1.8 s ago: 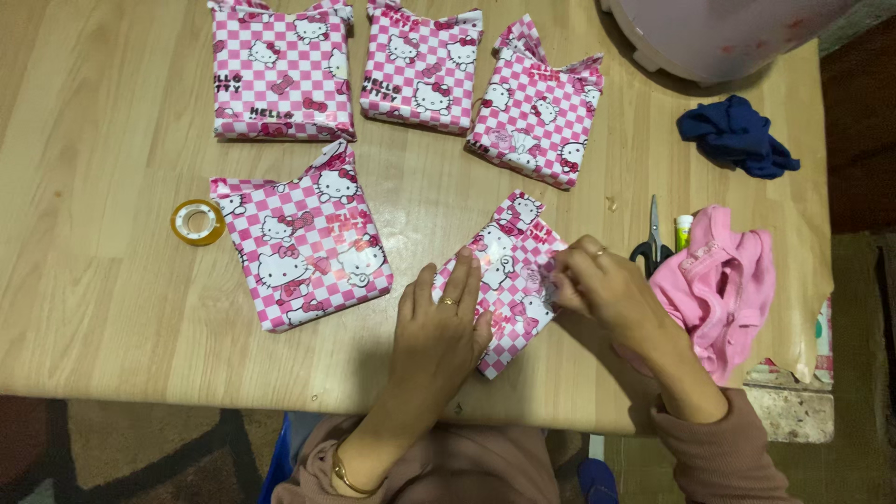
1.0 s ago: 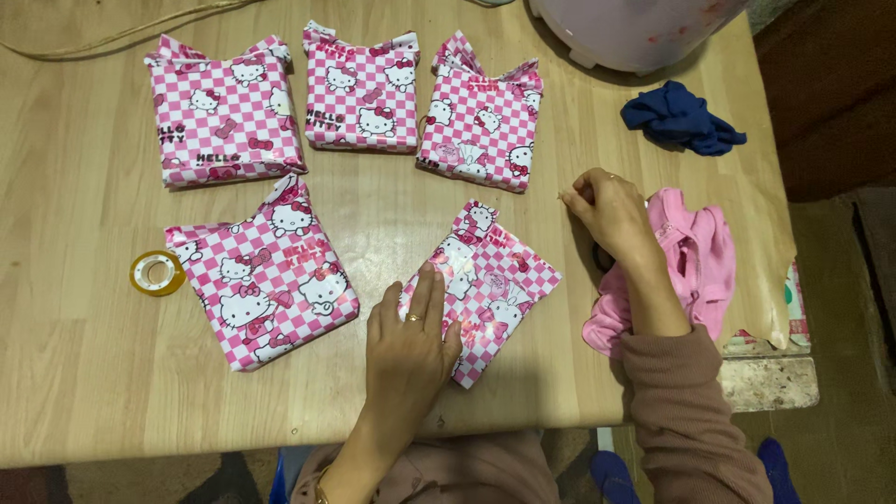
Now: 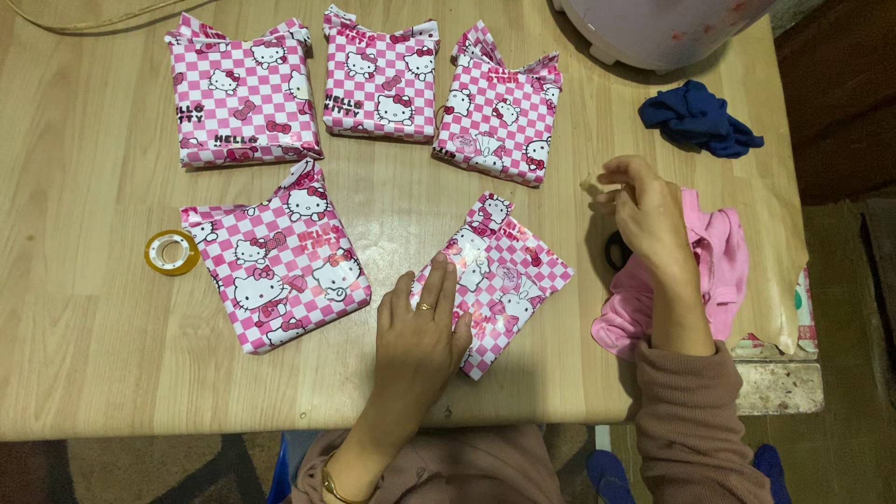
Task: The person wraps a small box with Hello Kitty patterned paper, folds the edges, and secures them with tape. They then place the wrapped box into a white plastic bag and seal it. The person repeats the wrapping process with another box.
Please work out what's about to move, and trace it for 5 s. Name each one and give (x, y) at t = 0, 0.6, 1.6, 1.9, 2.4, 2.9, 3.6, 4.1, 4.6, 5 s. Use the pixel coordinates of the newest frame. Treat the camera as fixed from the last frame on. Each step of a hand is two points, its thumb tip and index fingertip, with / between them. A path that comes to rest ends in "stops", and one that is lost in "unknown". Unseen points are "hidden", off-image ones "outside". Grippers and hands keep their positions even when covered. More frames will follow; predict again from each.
left hand: (465, 315)/(446, 267) (439, 324)/(425, 279) (423, 318)/(427, 280) stops
right hand: (623, 189)/(608, 170) (468, 302)/(442, 278) (470, 308)/(443, 279) (465, 303)/(446, 274) (460, 299)/(450, 282) (461, 307)/(455, 286) (598, 176)/(591, 186) (586, 178)/(604, 170) (616, 185)/(601, 176) (487, 276)/(480, 270)

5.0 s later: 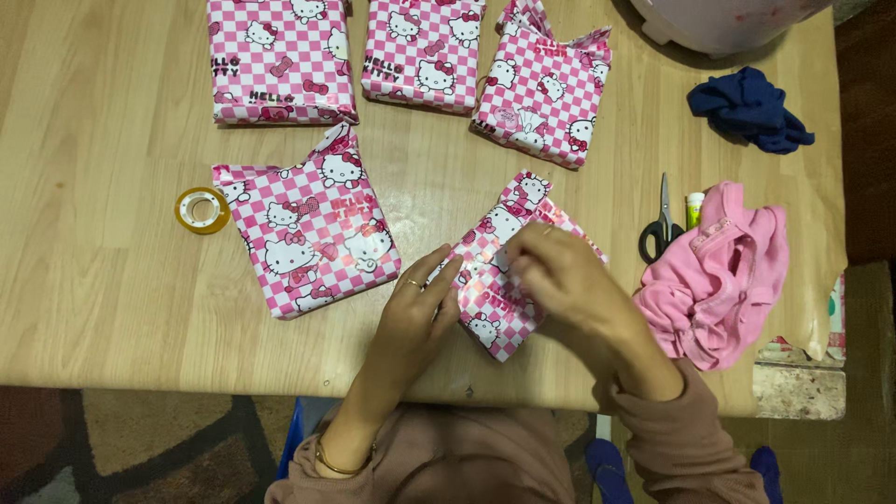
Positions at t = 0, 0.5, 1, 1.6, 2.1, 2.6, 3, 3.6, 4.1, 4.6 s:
right hand: (522, 262)/(514, 255) (479, 290)/(472, 267) (482, 292)/(475, 270) (481, 286)/(468, 264) (528, 304)/(514, 290) (664, 161)/(665, 163) (681, 151)/(681, 136) (658, 168)/(655, 156) (654, 170)/(650, 157) (652, 172)/(655, 163)

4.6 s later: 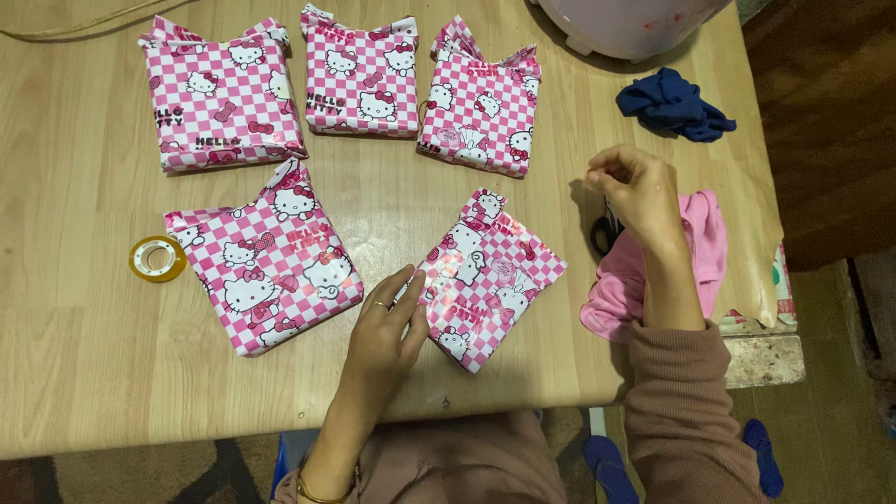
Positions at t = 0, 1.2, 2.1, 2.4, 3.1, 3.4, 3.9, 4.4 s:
Hello Kitty paper-wrapped box: (486, 279) (480, 279) (477, 282) (479, 279) (468, 242) stops
left hand: (420, 311)/(419, 274) (405, 310)/(413, 273) (399, 313)/(413, 283) (397, 312)/(413, 284) (407, 322)/(423, 292) (411, 318)/(423, 291) stops
right hand: (594, 175)/(596, 166) (506, 272)/(486, 256) (461, 339)/(441, 316) (464, 363)/(436, 334) (474, 330)/(467, 299) (464, 331)/(468, 300) (445, 320)/(441, 303) (454, 323)/(437, 307)

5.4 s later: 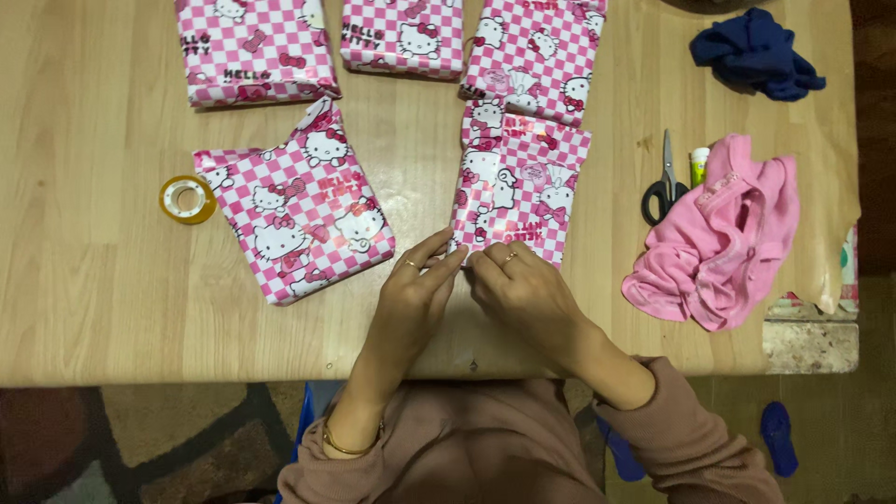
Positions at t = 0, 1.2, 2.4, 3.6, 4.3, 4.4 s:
left hand: (449, 273)/(464, 247) (451, 273)/(465, 245) (457, 268)/(468, 242) (466, 270)/(478, 250) stops
right hand: (479, 280)/(477, 265) (484, 276)/(487, 262) (661, 124)/(657, 135) (502, 275)/(504, 247) (509, 273)/(508, 252) (513, 275)/(507, 255)

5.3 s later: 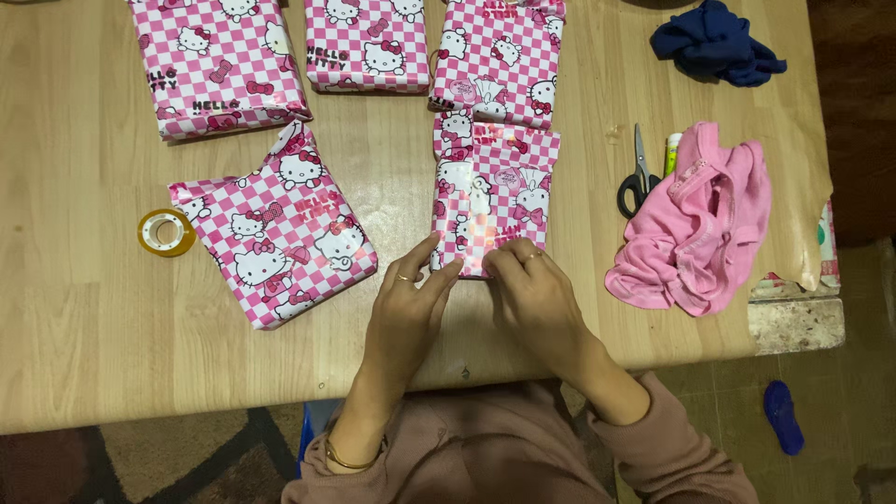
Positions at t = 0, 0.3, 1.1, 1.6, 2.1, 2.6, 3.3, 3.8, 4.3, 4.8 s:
Hello Kitty paper-wrapped box: (493, 197) (492, 201) (520, 223) (543, 229) (567, 238) (548, 246) (536, 255) (511, 241) (512, 229) (523, 229)
small piece of clear tape: hidden hidden (547, 276) (564, 254) (564, 263) (564, 260) (701, 149) (613, 140) hidden hidden
left hand: (450, 280)/(459, 259) (448, 282)/(457, 259) (521, 275)/(516, 250) (541, 246)/(532, 234) (540, 238)/(536, 233) (523, 262)/(550, 252) (506, 298)/(509, 278) (450, 301)/(458, 297) (467, 288)/(439, 241) (444, 279)/(448, 228)
right hand: (491, 276)/(490, 261) (492, 307)/(490, 294) (561, 285)/(565, 273) (581, 267)/(585, 261) (583, 285)/(589, 285) (579, 289)/(584, 287) (708, 171)/(692, 165) (625, 129)/(633, 125) (627, 131)/(629, 131) (637, 125)/(646, 110)

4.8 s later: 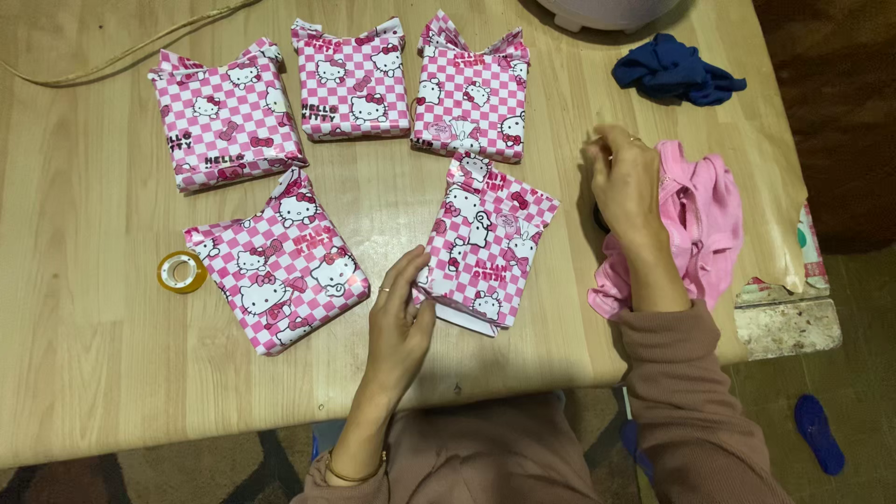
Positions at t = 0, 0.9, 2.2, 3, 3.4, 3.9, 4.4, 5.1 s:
left hand: (429, 301)/(428, 254) (375, 264)/(375, 218) (594, 152)/(594, 108) (592, 158)/(590, 102) (584, 148)/(585, 115) (545, 135)/(549, 99) (462, 166)/(464, 152) (421, 220)/(416, 188)
right hand: (591, 147)/(595, 134) (618, 146)/(600, 160) (607, 156)/(600, 139) (597, 160)/(600, 144) (588, 157)/(590, 145) (598, 160)/(593, 153) (599, 156)/(602, 158) (546, 186)/(540, 179)

